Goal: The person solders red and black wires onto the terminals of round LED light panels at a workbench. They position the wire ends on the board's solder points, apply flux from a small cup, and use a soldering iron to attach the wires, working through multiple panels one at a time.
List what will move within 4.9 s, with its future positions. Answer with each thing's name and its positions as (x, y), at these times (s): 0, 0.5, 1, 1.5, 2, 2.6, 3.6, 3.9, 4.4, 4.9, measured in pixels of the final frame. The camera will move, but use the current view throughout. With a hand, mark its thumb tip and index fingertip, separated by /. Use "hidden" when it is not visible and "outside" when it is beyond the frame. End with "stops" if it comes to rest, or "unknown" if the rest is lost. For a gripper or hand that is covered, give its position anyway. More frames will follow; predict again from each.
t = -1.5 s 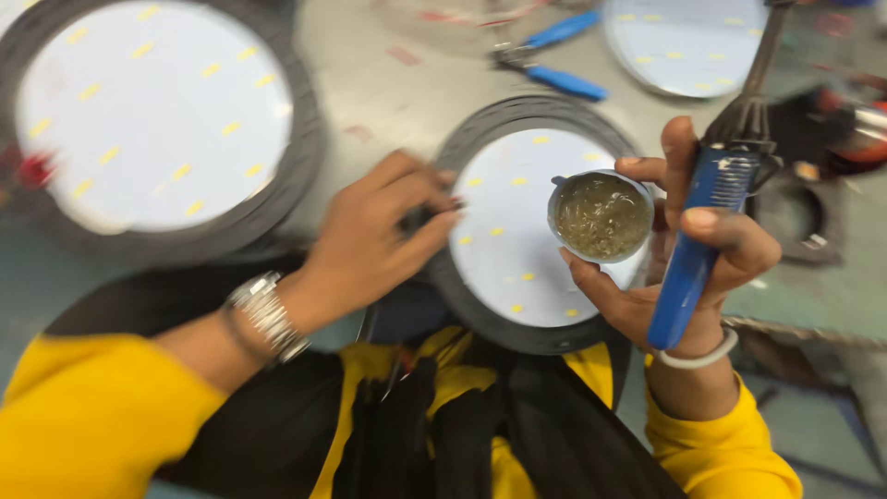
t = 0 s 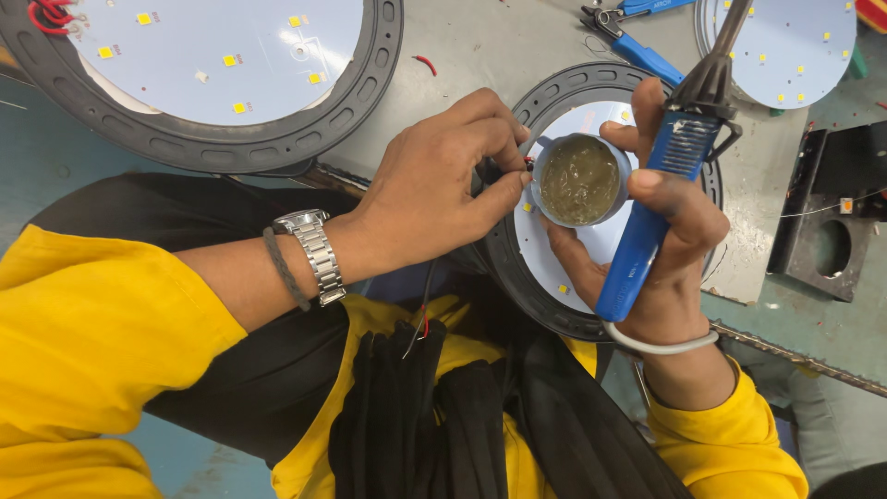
blue-handled soldering iron: (689, 132) (694, 135) (699, 131) (713, 123) (818, 292) (777, 294) (747, 270) (739, 264) (667, 267) (669, 265)
small blue-grey flux cup: (579, 180) (581, 182) (584, 177) (604, 166) (800, 196) (775, 212) (742, 196) stops
left hand: (517, 185)/(509, 175) (521, 188)/(507, 177) (523, 189)/(508, 177) (520, 191)/(506, 180) (510, 190)/(494, 183) (509, 190)/(499, 178) (505, 191)/(489, 189) (505, 188)/(489, 187) (509, 188)/(496, 184) (509, 187)/(500, 178)
right hand: (543, 207)/(640, 183) (544, 209)/(641, 192) (543, 205)/(642, 186) (556, 196)/(660, 171) (732, 227)/(799, 194) (723, 224)/(753, 212) (730, 252)/(731, 239) (753, 316)/(728, 278) (725, 293)/(712, 269) (717, 297)/(700, 280)

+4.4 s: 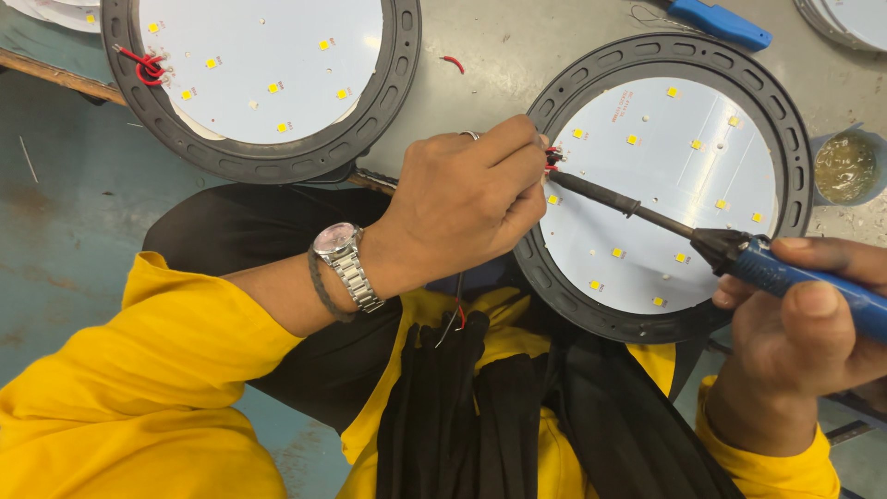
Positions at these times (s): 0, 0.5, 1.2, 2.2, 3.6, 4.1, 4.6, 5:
blue-handled soldering iron: (741, 258) (738, 257) (837, 252) (729, 268) (727, 269) (702, 272) outside outside
left hand: (538, 179)/(523, 177) (538, 179)/(527, 171) (533, 179)/(520, 177) (533, 178)/(516, 178) (541, 181)/(532, 169) (540, 179)/(534, 170) (513, 191)/(509, 182) (479, 181)/(466, 163)
right hand: (816, 290)/(805, 259) (799, 295)/(782, 274) outside/(871, 279) (787, 301)/(774, 285) (779, 305)/(767, 284) (743, 310)/(740, 279) outside outside

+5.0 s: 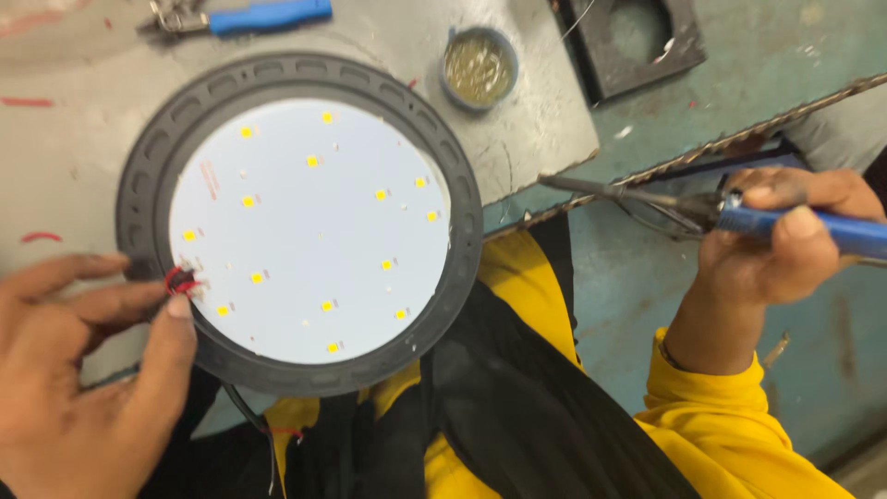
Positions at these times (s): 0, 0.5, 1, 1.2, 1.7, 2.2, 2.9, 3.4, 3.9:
blue-handled soldering iron: (728, 213) (659, 274) (672, 250) (685, 219) (676, 240) (654, 264) (704, 235) (657, 123) (574, 110)
left hand: (181, 304)/(150, 300) (175, 319)/(144, 304) (172, 321)/(147, 300) (170, 310)/(144, 294) (165, 311)/(143, 293) (168, 311)/(145, 291) (166, 308)/(152, 281) (196, 285)/(188, 256) (199, 263)/(185, 238)
right hand: (804, 215)/(805, 198) (686, 297)/(682, 266) (718, 256)/(731, 239) (740, 214)/(748, 199) (715, 252)/(720, 227) (668, 279)/(676, 253) (760, 236)/(759, 217) (707, 97)/(668, 119) (652, 95)/(603, 103)

